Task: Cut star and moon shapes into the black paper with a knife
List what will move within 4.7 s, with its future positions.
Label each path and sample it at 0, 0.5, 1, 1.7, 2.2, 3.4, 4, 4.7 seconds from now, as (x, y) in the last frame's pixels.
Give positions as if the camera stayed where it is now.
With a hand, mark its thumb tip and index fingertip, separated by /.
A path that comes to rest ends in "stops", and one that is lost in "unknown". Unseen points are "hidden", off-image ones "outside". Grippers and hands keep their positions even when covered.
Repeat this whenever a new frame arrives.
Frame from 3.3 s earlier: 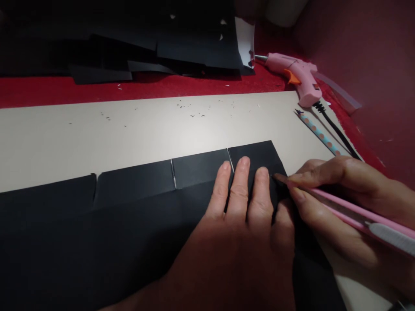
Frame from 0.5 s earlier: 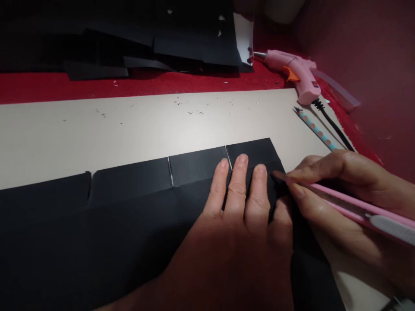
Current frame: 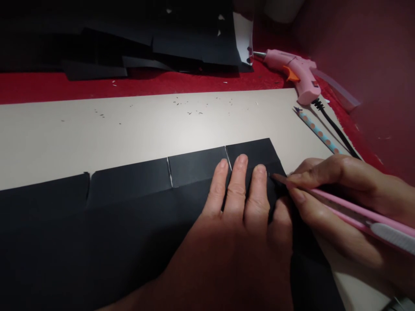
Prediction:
pink utility knife: (351, 213) (351, 208) (351, 212) (352, 212) (353, 210) (372, 188) (367, 186) (364, 189)
right hand: (301, 190)/(298, 193) (293, 186)/(295, 186) (297, 189)/(295, 189) (299, 190)/(301, 193) (293, 187)/(296, 190) (290, 183)/(297, 185) (293, 176)/(298, 181) (295, 181)/(297, 187)

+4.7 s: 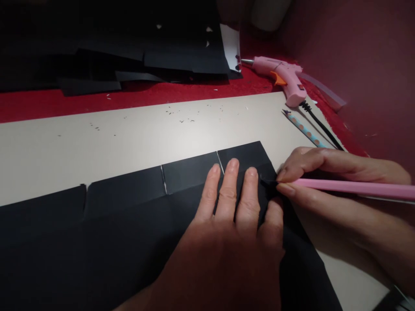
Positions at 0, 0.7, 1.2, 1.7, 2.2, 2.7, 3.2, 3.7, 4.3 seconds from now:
pink utility knife: (345, 187) (345, 183) (347, 180) (345, 178) (342, 176) (341, 176) (340, 176) (344, 170) (345, 174)
right hand: (284, 183)/(287, 188) (278, 186)/(283, 190) (283, 181)/(288, 187) (281, 174)/(291, 186) (280, 175)/(286, 184) (284, 173)/(291, 182) (283, 176)/(288, 183) (288, 172)/(295, 177) (284, 170)/(285, 172)

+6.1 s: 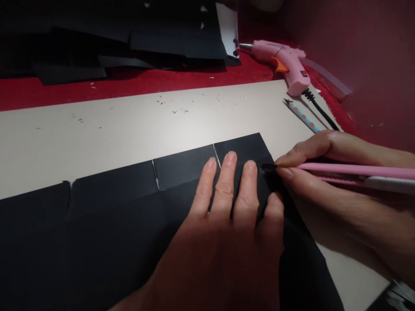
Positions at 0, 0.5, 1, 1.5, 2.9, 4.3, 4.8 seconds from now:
left hand: (274, 234)/(276, 191) (281, 227)/(277, 184) (282, 230)/(279, 184) (283, 229)/(279, 184) (282, 230)/(279, 186) (282, 227)/(279, 185) (281, 232)/(279, 187)
right hand: (280, 167)/(282, 172) (278, 167)/(283, 173) (281, 168)/(284, 175) (283, 172)/(281, 176) (285, 174)/(288, 180) (287, 174)/(291, 178) (292, 163)/(298, 164)

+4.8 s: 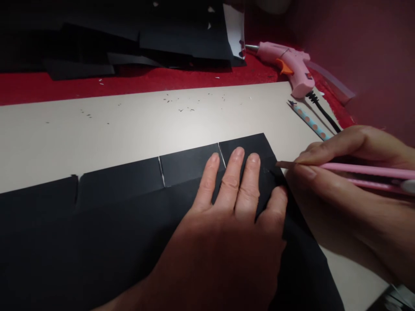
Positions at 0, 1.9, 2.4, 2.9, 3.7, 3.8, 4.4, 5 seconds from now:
pink utility knife: (355, 175) (347, 186) (345, 187) (344, 186) (343, 186) (344, 186) (346, 186) (348, 185)
right hand: (295, 163)/(302, 164) (274, 172)/(289, 181) (281, 170)/(296, 177) unknown

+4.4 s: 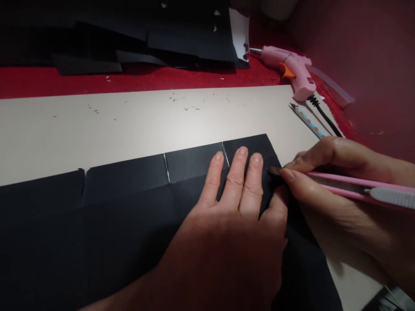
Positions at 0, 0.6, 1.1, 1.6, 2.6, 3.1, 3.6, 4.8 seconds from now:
right hand: (281, 171)/(295, 182) (283, 173)/(292, 175) (291, 172)/(291, 173) (280, 173)/(287, 174) (278, 170)/(292, 177) (278, 169)/(292, 176) (279, 174)/(294, 181) unknown

